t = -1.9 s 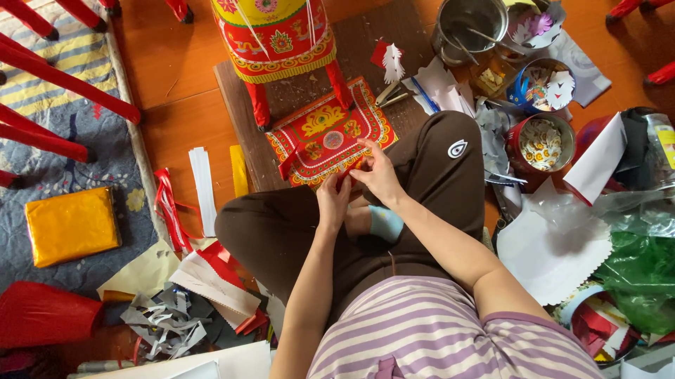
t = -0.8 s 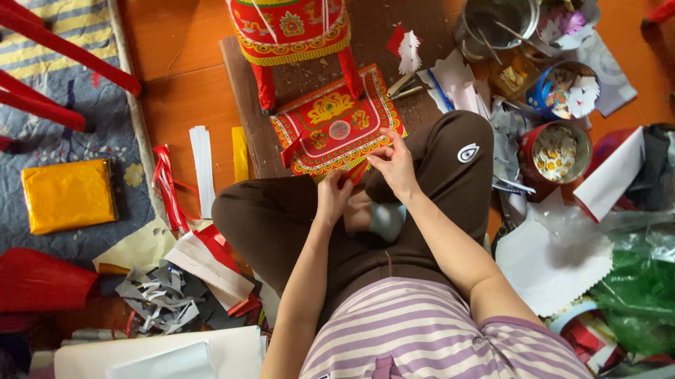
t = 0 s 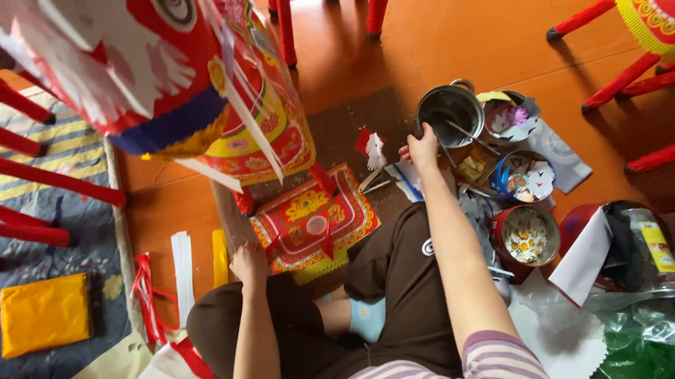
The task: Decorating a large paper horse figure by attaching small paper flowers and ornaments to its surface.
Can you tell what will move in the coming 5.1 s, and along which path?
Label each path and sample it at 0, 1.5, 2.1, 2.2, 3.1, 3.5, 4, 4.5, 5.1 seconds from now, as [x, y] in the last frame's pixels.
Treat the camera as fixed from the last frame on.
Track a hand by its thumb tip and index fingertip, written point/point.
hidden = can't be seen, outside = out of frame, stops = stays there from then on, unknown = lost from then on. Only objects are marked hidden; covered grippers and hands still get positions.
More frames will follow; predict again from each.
red paper horse ear: [273, 246] [316, 266] [317, 268] [314, 260] [321, 286] [320, 281] [306, 286] [317, 264] [324, 266]
left hand: [258, 245]/[258, 251] [305, 278]/[298, 269] [311, 276]/[311, 271] [304, 271]/[304, 266] [318, 299]/[321, 300] [312, 295]/[316, 297] [302, 295]/[310, 292] [306, 277]/[311, 270] [314, 282]/[317, 273]
right hand: [406, 137]/[421, 124] [322, 277]/[312, 253] [321, 279]/[307, 260] [330, 270]/[319, 253] [325, 300]/[321, 301] [324, 295]/[328, 295] [308, 302]/[304, 294] [326, 291]/[327, 284] [322, 280]/[323, 246]

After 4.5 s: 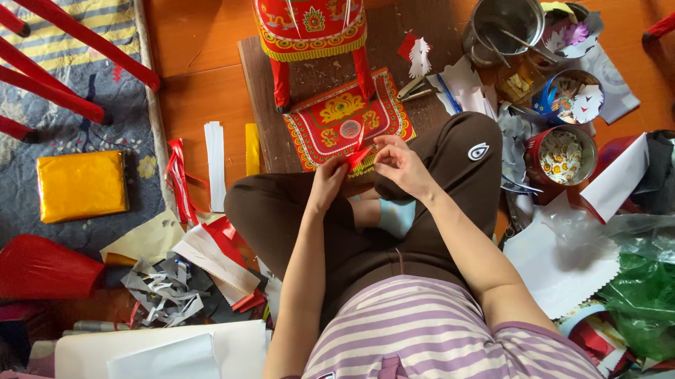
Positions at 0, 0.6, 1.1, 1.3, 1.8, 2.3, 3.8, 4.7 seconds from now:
red paper horse ear: [355, 159] [364, 161] [363, 163] [363, 163] [364, 166] [364, 164] [369, 154] [344, 152]
left hand: [346, 166]/[351, 162] [355, 170]/[359, 161] [365, 169]/[366, 164] [362, 171]/[364, 164] [361, 170]/[364, 166] [359, 170]/[362, 166] [371, 178]/[373, 164] [356, 167]/[350, 156]
right hand: [373, 169]/[375, 162] [368, 162]/[374, 125] [369, 165]/[369, 126] [369, 166]/[370, 124] [366, 162]/[375, 115] [373, 156]/[380, 120] [374, 145]/[384, 119] [358, 160]/[343, 153]

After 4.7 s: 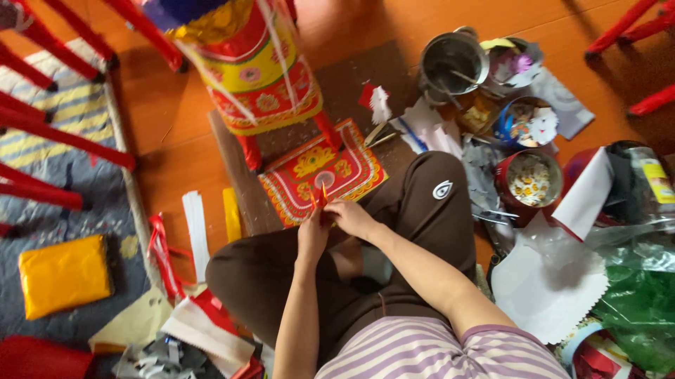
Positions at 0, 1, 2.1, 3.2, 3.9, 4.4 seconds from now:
red paper horse ear: [323, 196] [316, 198] [311, 200] [248, 211] [252, 214] [247, 212]
red paper horse ear: [319, 208] [315, 204] [304, 203] [243, 226] [234, 225] [224, 220]
glue applicator stick: [448, 94] [440, 74] [451, 67] [322, 230] [316, 231] [312, 227]
left hand: [333, 220]/[325, 209] [325, 217]/[323, 223] [320, 211]/[317, 207] [264, 234]/[272, 231] [253, 245]/[259, 240] [249, 243]/[254, 242]
right hand: [332, 215]/[317, 211] [446, 108]/[444, 95] [466, 113]/[461, 97] [373, 229]/[356, 224] [368, 224]/[354, 223] [364, 226]/[349, 222]

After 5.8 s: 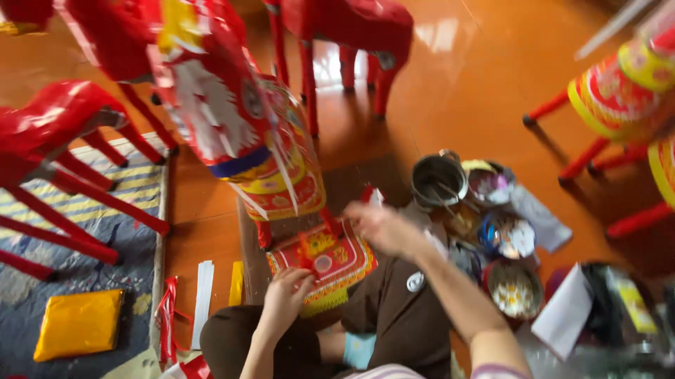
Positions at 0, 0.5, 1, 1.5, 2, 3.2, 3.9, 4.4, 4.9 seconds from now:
red paper horse ear: [308, 253] [315, 217] outside outside [238, 4] [217, 16] [220, 13] [216, 9] outside
red paper horse ear: [304, 259] [279, 243] [82, 39] [117, 8] [157, 47] [118, 36] [142, 35] [128, 29] [132, 34]
left hand: [312, 279]/[312, 275] [283, 272]/[288, 253] [129, 90]/[68, 39] [157, 67]/[120, 10] [162, 103]/[202, 50] [172, 84]/[157, 24] [184, 67]/[149, 14] [152, 63]/[154, 12] [201, 27]/outside
right hand: [362, 225]/[345, 216] [312, 250]/[312, 235] [221, 34]/[235, 40] [207, 61]/[223, 53] [248, 79]/[219, 33] [276, 59]/[223, 50] [247, 66]/[236, 59] [247, 68]/[225, 54] [263, 69]/[213, 45]

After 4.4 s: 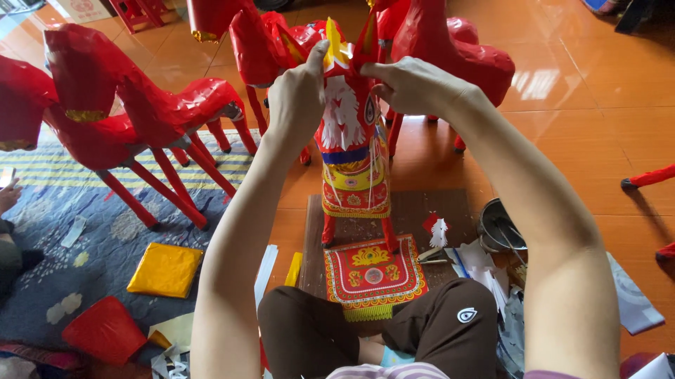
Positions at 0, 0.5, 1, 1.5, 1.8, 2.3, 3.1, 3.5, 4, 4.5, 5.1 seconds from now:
red paper horse ear: [292, 48] [294, 53] [299, 61] [299, 61] [299, 61] [299, 61] hidden hidden hidden hidden hidden
left hand: [306, 75]/[320, 40] [348, 54]/[356, 13] [266, 100]/[265, 79] [315, 143]/[321, 133] [317, 143]/[322, 130] [314, 143]/[324, 130] [290, 154]/[297, 144] [317, 270]/[319, 267] [340, 290]/[344, 287] [318, 278]/[324, 271] [225, 327]/[223, 327]
right hand: [376, 88]/[360, 75] [388, 91]/[354, 68] [402, 108]/[396, 108] [380, 136]/[375, 123] [379, 136]/[373, 119] [380, 137]/[369, 125] [403, 165]/[404, 154] [517, 303]/[517, 307] [529, 355]/[530, 358] [531, 320]/[530, 319] [441, 291]/[440, 289]

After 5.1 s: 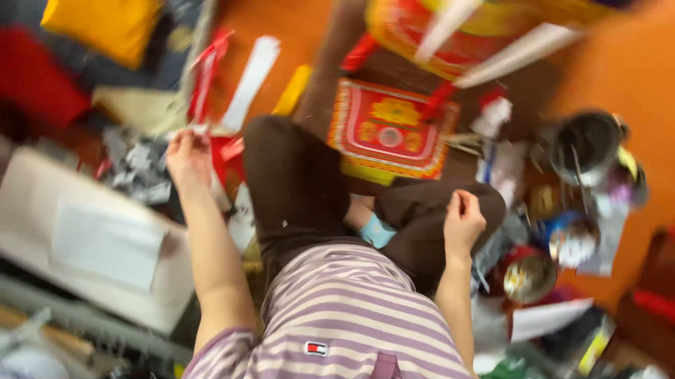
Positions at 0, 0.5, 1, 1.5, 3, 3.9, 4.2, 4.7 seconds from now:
stack of red and white paper: [218, 163] [206, 162] [202, 168] [209, 169] [212, 176] stops
pink paper flower: hidden hidden hidden [260, 166] [323, 177] [332, 109] [349, 117] [369, 127]
pink paper flower: hidden hidden hidden hidden [329, 184] [396, 185] [407, 182] [390, 175]
left hand: [190, 130]/[187, 130] [215, 183]/[220, 189] [227, 190]/[232, 183] [242, 161]/[245, 154] [301, 168]/[301, 150] [317, 99]/[318, 89] [359, 117]/[358, 109] [392, 177]/[392, 163]
right hand: [457, 195]/[458, 192] [440, 173]/[439, 172] [427, 180]/[426, 179] [440, 217]/[439, 217] [340, 195]/[341, 192] [409, 185]/[410, 189] [419, 182]/[421, 187] [538, 174]/[535, 176]

